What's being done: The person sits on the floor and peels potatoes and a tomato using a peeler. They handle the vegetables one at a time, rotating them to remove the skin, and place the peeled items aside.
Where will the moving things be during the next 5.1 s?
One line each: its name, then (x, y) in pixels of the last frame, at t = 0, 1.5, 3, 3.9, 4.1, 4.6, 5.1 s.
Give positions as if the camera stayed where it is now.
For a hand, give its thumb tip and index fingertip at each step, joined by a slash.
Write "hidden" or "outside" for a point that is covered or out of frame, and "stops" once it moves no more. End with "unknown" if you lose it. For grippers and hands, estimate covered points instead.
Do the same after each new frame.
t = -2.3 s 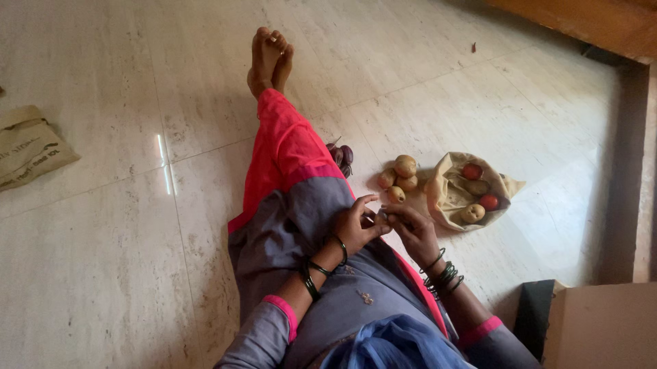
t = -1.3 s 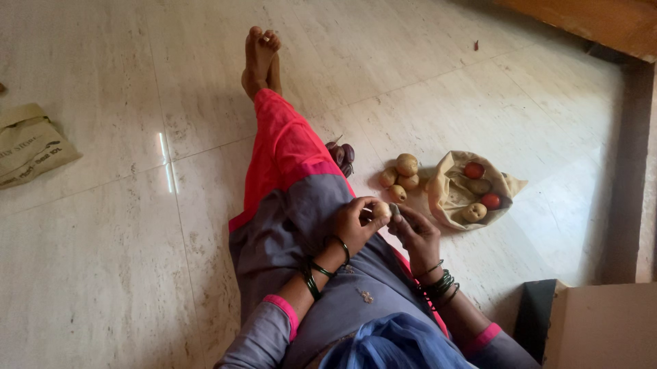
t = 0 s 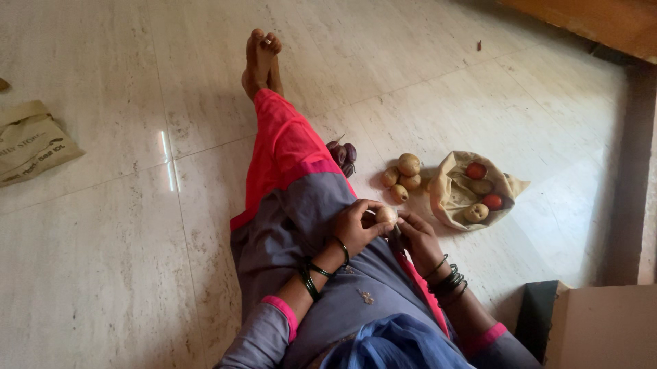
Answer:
small pale potato: (386, 216) (378, 210) (373, 210) (367, 209) (372, 220) (371, 211) (370, 218)
grey metal peeler: (397, 230) (376, 217) (385, 217) (378, 217) (383, 216) (378, 222) (382, 215)
left hand: (391, 227)/(380, 209) (382, 225)/(382, 202) (377, 215)/(375, 198) (362, 208)/(367, 204) (373, 224)/(377, 211) (364, 211)/(369, 202) (370, 224)/(369, 206)
right hand: (402, 220)/(393, 216) (387, 231)/(379, 224) (389, 219)/(391, 213) (379, 227)/(380, 218) (384, 223)/(384, 212) (378, 227)/(382, 221) (385, 222)/(386, 215)

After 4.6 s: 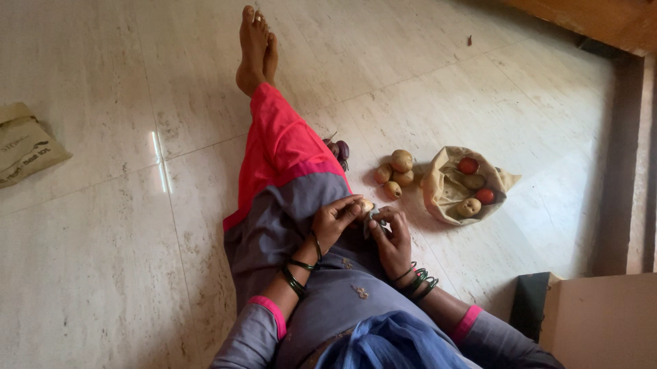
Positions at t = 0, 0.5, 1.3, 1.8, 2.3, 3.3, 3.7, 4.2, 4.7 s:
left hand: (357, 208)/(362, 199) (363, 221)/(362, 203) (365, 220)/(360, 200) (364, 224)/(363, 205) (356, 207)/(357, 204) (363, 219)/(364, 205) (348, 205)/(348, 197) (361, 218)/(365, 202) (351, 203)/(352, 197)

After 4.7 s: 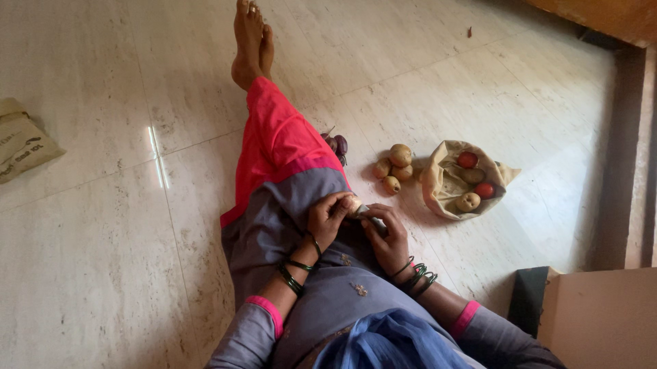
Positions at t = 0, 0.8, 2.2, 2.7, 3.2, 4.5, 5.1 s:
small pale potato: (351, 204) (351, 207) (359, 208) (350, 205) (351, 206) (350, 203) (357, 216)
left hand: (350, 199)/(352, 193) (345, 199)/(352, 197) (361, 216)/(361, 196) (348, 202)/(350, 195) (359, 210)/(355, 198) (354, 203)/(350, 194) (362, 220)/(360, 201)
right hand: (364, 224)/(367, 214) (365, 223)/(368, 213) (372, 220)/(374, 208) (365, 224)/(364, 213) (367, 225)/(366, 203) (367, 224)/(362, 211) (376, 217)/(379, 202)

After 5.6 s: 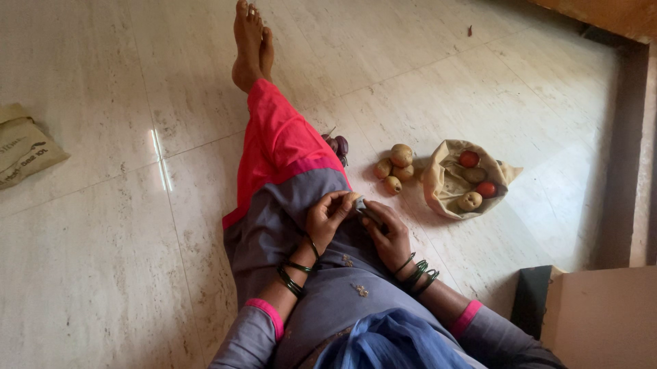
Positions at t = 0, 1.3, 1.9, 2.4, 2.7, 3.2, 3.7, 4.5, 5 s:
small pale potato: (351, 202) (357, 214) (352, 207) (357, 209) (369, 201) (371, 212) (361, 210) (359, 208) (364, 210)
grey metal peeler: (365, 210) (372, 210) (367, 215) (374, 212) (383, 211) (385, 206) (378, 211) (372, 209) (379, 210)
left hand: (349, 202)/(351, 194) (357, 215)/(361, 201) (346, 204)/(352, 197) (359, 204)/(358, 196) (364, 199)/(370, 185) (367, 210)/(366, 194) (356, 201)/(365, 200) (355, 202)/(361, 200) (369, 213)/(368, 195)
right hand: (365, 222)/(368, 203) (373, 216)/(373, 203) (366, 222)/(366, 209) (375, 218)/(374, 204) (383, 218)/(385, 204) (388, 214)/(384, 201) (378, 217)/(381, 203) (373, 219)/(374, 203) (382, 219)/(383, 205)

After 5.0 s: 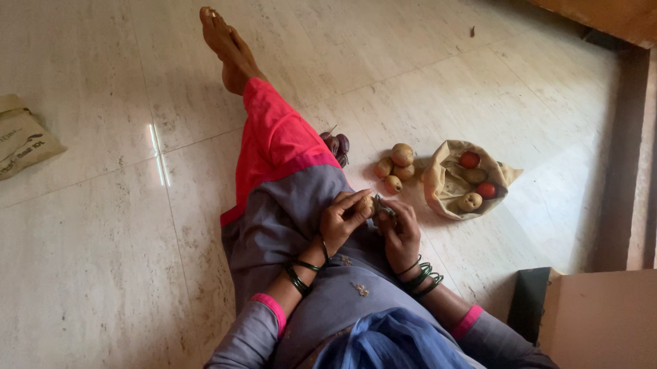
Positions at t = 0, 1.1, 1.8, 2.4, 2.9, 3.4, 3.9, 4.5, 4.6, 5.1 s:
small pale potato: (365, 206) (368, 207) (359, 201) (362, 208) (361, 204) (362, 208) (369, 211) (400, 205) (404, 209) (396, 203)
grey metal peeler: (381, 206) (380, 207) (371, 212) (375, 206) (376, 210) (371, 202) (376, 202) (410, 204) (412, 208) hidden
left hand: (370, 209)/(370, 191) (368, 211)/(365, 195) (352, 196)/(355, 191) (356, 201)/(358, 196) (364, 206)/(364, 190) (366, 210)/(357, 188) (368, 208)/(362, 193) (342, 189)/(344, 178) (344, 191)/(345, 179) (349, 193)/(350, 183)
right hand: (384, 215)/(384, 202) (386, 211)/(383, 204) (376, 218)/(377, 208) (374, 217)/(376, 195) (378, 216)/(379, 204) (376, 216)/(374, 198) (381, 209)/(377, 195) (396, 207)/(406, 194) (397, 210)/(410, 199) (374, 205)/(371, 191)

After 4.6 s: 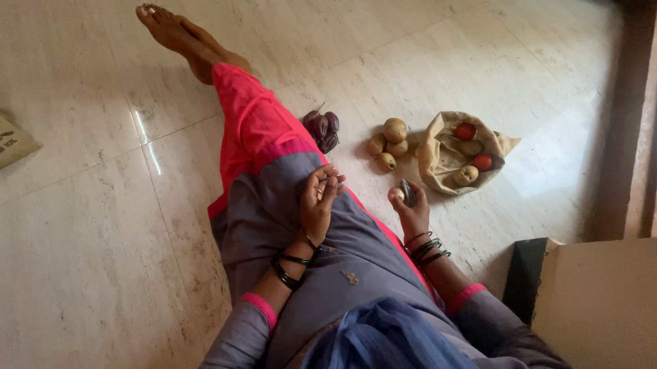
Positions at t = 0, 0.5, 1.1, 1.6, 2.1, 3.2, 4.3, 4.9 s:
small pale potato: (396, 195) (388, 189) (379, 182) (379, 182) (379, 182) hidden hidden hidden
grey metal peeler: (407, 192) hidden hidden hidden hidden (393, 179) (358, 183) (381, 182)
brown potato with dark spot: (466, 175) (466, 175) (466, 175) hidden hidden (356, 182) (353, 185) (369, 196)
left hand: (332, 179)/(334, 167) (337, 181)/(339, 170) (336, 184)/(337, 172) (335, 183)/(336, 171) (333, 181)/(335, 170) (333, 169)/(356, 170) (349, 175)/(357, 169) (369, 187)/(375, 182)
right hand: (391, 195)/(404, 182) (368, 191)/(364, 177) (427, 164)/(424, 155) (453, 181)/(460, 174) (450, 177)/(458, 168) (384, 184)/(392, 183) (364, 203)/(359, 181) (387, 190)/(382, 176)

